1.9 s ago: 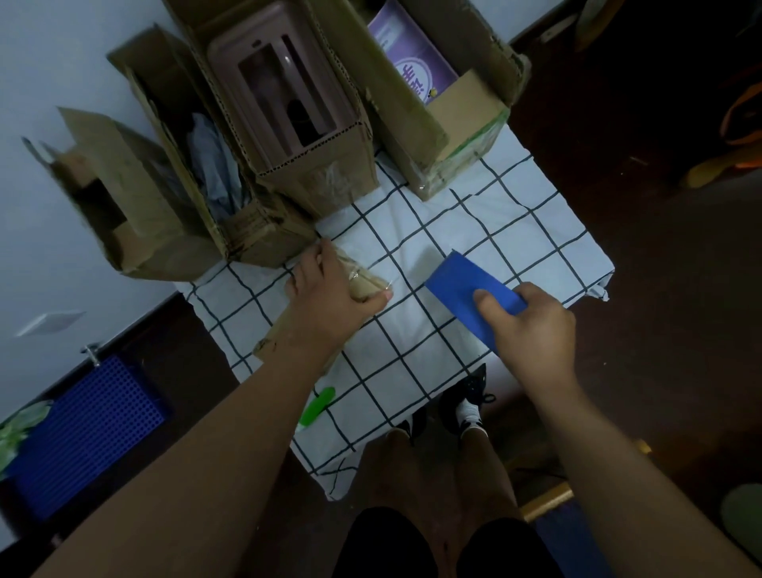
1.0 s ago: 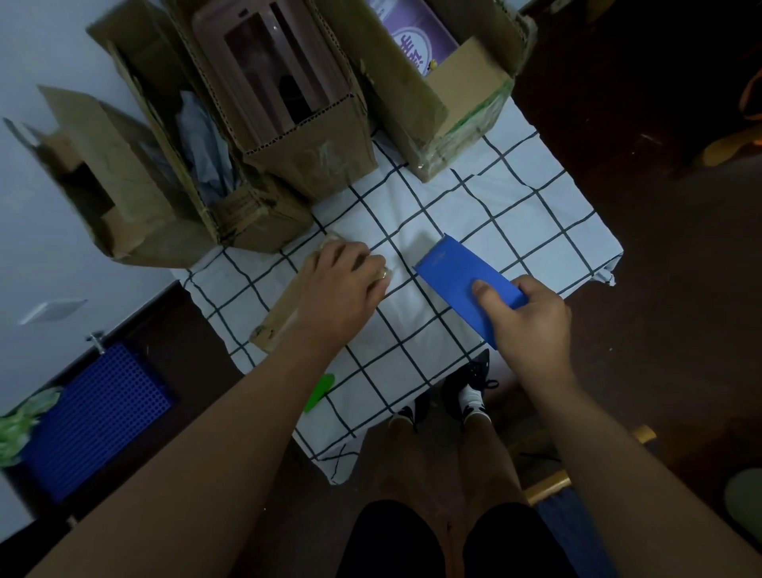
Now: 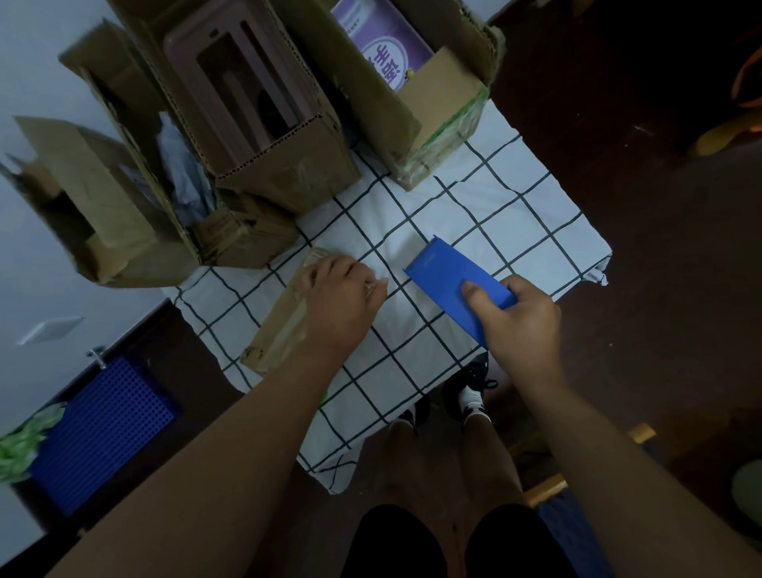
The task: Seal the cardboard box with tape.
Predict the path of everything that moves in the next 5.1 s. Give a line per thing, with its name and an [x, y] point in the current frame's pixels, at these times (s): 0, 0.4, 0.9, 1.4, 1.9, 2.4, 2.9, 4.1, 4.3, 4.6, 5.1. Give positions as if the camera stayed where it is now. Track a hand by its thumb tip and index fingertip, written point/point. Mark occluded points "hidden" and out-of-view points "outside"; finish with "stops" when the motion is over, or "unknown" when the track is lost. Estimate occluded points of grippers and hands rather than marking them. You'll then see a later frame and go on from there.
blue tape dispenser: [460, 287] [465, 288] [459, 287] [446, 284] [447, 278] [441, 276] [451, 278] [472, 284] [473, 282] [474, 284] [452, 284]
small taped cardboard box: [300, 315] [300, 317] [300, 316] [313, 311] [343, 326] [343, 326] [349, 326] [329, 321] [328, 321] [327, 320] [336, 316]
left hand: [377, 281]/[367, 285] [375, 279]/[370, 283] [374, 301]/[368, 281] [343, 288]/[293, 243] [381, 302]/[323, 247] [382, 305]/[325, 247] [378, 298]/[339, 242] [378, 271]/[383, 275] [381, 269]/[386, 267] [383, 270]/[389, 271] [366, 360]/[320, 301]
right hand: [469, 283]/[498, 317] [474, 282]/[501, 315] [468, 280]/[492, 311] [455, 276]/[479, 303] [455, 270]/[480, 301] [448, 268]/[476, 299] [459, 271]/[489, 304] [481, 280]/[511, 314] [483, 278]/[512, 312] [483, 280]/[514, 312] [457, 279]/[491, 307]

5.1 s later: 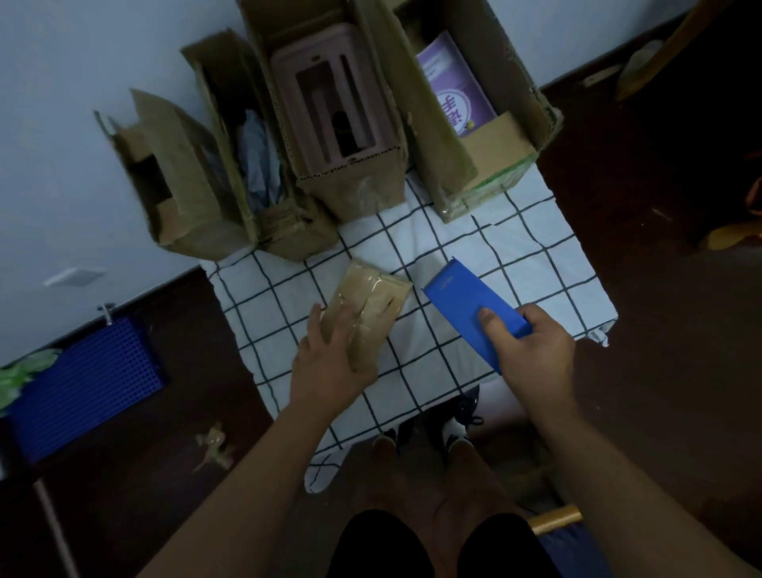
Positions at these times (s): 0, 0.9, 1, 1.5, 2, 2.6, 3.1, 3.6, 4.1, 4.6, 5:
blue tape dispenser: [476, 312] [506, 293] [508, 291] [552, 259] [576, 262] [536, 273] [534, 226] [518, 232] [499, 237] [481, 241] [492, 258]
small taped cardboard box: [361, 319] [389, 294] [392, 291] [398, 288] stops
left hand: [380, 365]/[351, 303] [429, 331]/[424, 274] [433, 325]/[424, 270] [456, 250]/[474, 257] [491, 284]/[507, 278] [461, 304]/[469, 300] [430, 310]/[432, 306] [452, 304]/[459, 302] [448, 331]/[445, 326] [446, 314]/[444, 309] [431, 344]/[432, 339]
right hand: [482, 309]/[507, 340] [515, 290]/[542, 321] [517, 288]/[551, 319] [566, 251]/[593, 259] [586, 250]/[611, 252] [544, 258]/[574, 261] [530, 214]/[553, 207] [510, 230]/[546, 197] [492, 238]/[514, 205] [466, 242]/[491, 213] [479, 256]/[503, 222]

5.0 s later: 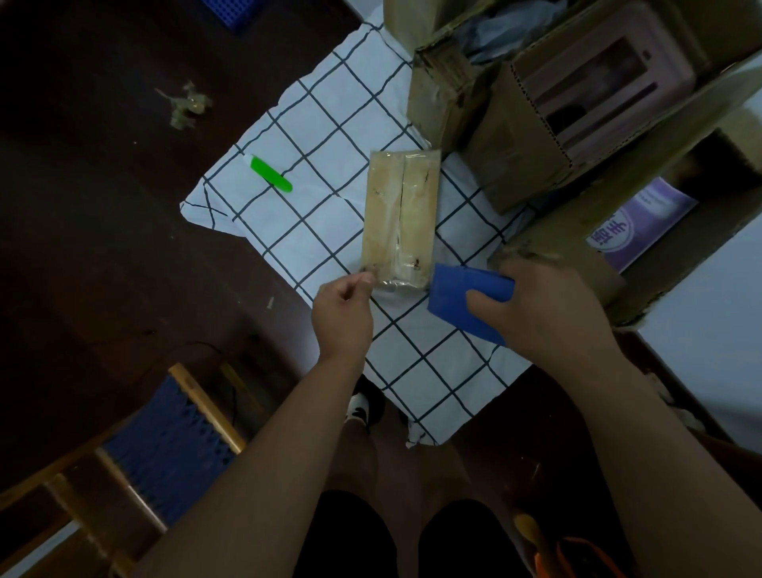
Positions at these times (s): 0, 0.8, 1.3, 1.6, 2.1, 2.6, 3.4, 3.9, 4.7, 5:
blue tape dispenser: [475, 303] [469, 323] [474, 330] [477, 331] [475, 324] stops
left hand: [368, 274]/[374, 271] [380, 276]/[384, 288] [400, 281]/[402, 292] [401, 271]/[410, 286] [360, 274]/[368, 280] [355, 277]/[366, 281] [355, 277]/[366, 286] [365, 266]/[365, 285] [360, 266]/[363, 278] [396, 275]/[384, 245]
right hand: [474, 289]/[515, 303] [471, 306]/[508, 323] [475, 317]/[510, 336] [481, 316]/[519, 338] [478, 310]/[511, 328] [474, 311]/[504, 327] [472, 311]/[500, 331] [472, 313]/[498, 329] [476, 316]/[501, 335] [478, 314]/[503, 334]

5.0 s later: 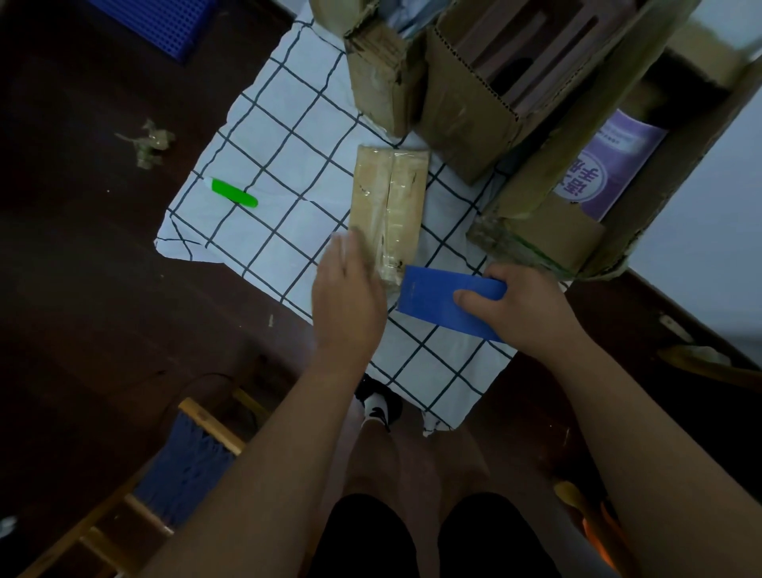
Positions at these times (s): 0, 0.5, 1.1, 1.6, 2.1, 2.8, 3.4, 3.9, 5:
blue tape dispenser: [454, 300] [464, 298] [487, 303] [456, 298] [480, 307] [489, 311] [484, 316] [486, 314] [420, 254]
left hand: [370, 267]/[354, 240] [393, 284]/[384, 247] [402, 283]/[387, 244] [410, 280]/[387, 248] [417, 284]/[389, 251] [423, 294]/[394, 258] [399, 291]/[410, 285] [422, 298]/[410, 289] [364, 300]/[334, 277]
right hand: [458, 290]/[488, 305] [467, 289]/[496, 298] [492, 296]/[515, 306] [458, 288]/[477, 294] [479, 305]/[505, 320] [492, 310]/[519, 327] [488, 316]/[513, 336] [490, 312]/[511, 330] [432, 256]/[462, 286]

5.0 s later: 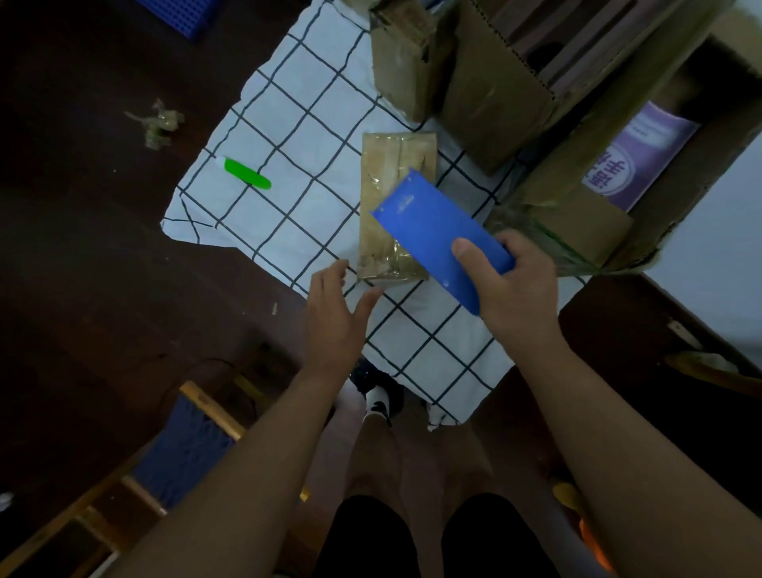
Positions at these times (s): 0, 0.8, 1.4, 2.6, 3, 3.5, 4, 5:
blue tape dispenser: [443, 238] [420, 225] [418, 225] [416, 228] [484, 247] [510, 260] [454, 165] outside
small taped cardboard box: [396, 206] [396, 206] [396, 206] [396, 206] [400, 205] [400, 207] [292, 160] outside
left hand: [378, 287]/[348, 263] [385, 280]/[361, 274] [355, 281]/[355, 280] [369, 275]/[358, 272] [435, 270]/[374, 235] [430, 279]/[381, 250] [296, 280]/[259, 229] outside
right hand: [456, 241]/[485, 273] [437, 219]/[462, 252] [436, 220]/[458, 250] [428, 225]/[456, 257] [503, 250]/[524, 289] [528, 262]/[547, 298] [474, 163]/[508, 228] outside

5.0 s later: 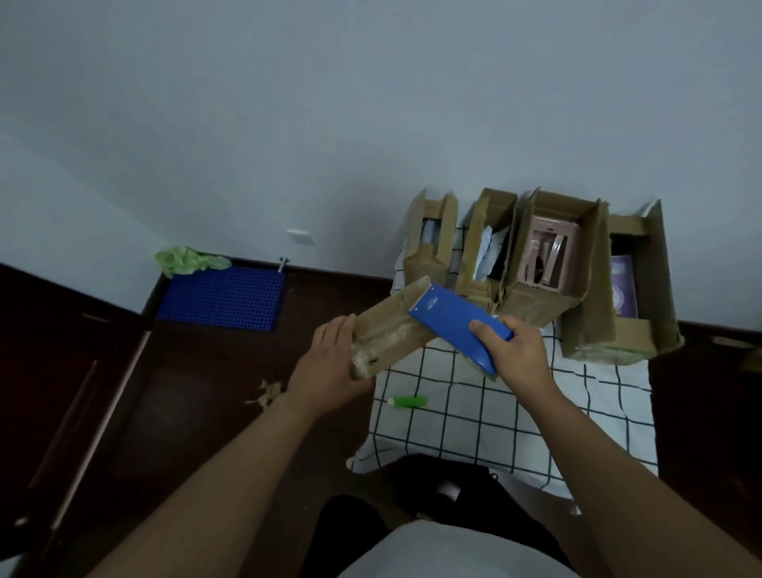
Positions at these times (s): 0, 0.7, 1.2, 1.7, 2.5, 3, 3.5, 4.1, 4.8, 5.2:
blue tape dispenser: [461, 327] [396, 339] [434, 369] [433, 368] [413, 380] [414, 376] [431, 298] [428, 277] [423, 255] [409, 298]
small taped cardboard box: [392, 329] [363, 315] [402, 339] [420, 335] stops
small open cardboard box: [430, 238] [430, 238] [430, 238] [430, 238] [430, 238] [430, 238] [433, 236] [436, 250] [415, 239] [405, 258]
left hand: [375, 377]/[349, 311] [323, 343]/[339, 285] [352, 347]/[389, 302] [388, 303]/[436, 297] [403, 316]/[448, 324] [400, 315]/[442, 323] [413, 248]/[429, 228] [433, 245]/[412, 218] [394, 227]/[427, 189] [386, 243]/[419, 206]
right hand: [472, 323]/[492, 348] [403, 340]/[407, 372] [443, 374]/[435, 406] [436, 370]/[420, 388] [414, 387]/[396, 395] [416, 382]/[401, 391] [435, 303]/[421, 324] [432, 280]/[420, 296] [428, 259]/[414, 275] [414, 304]/[400, 322]

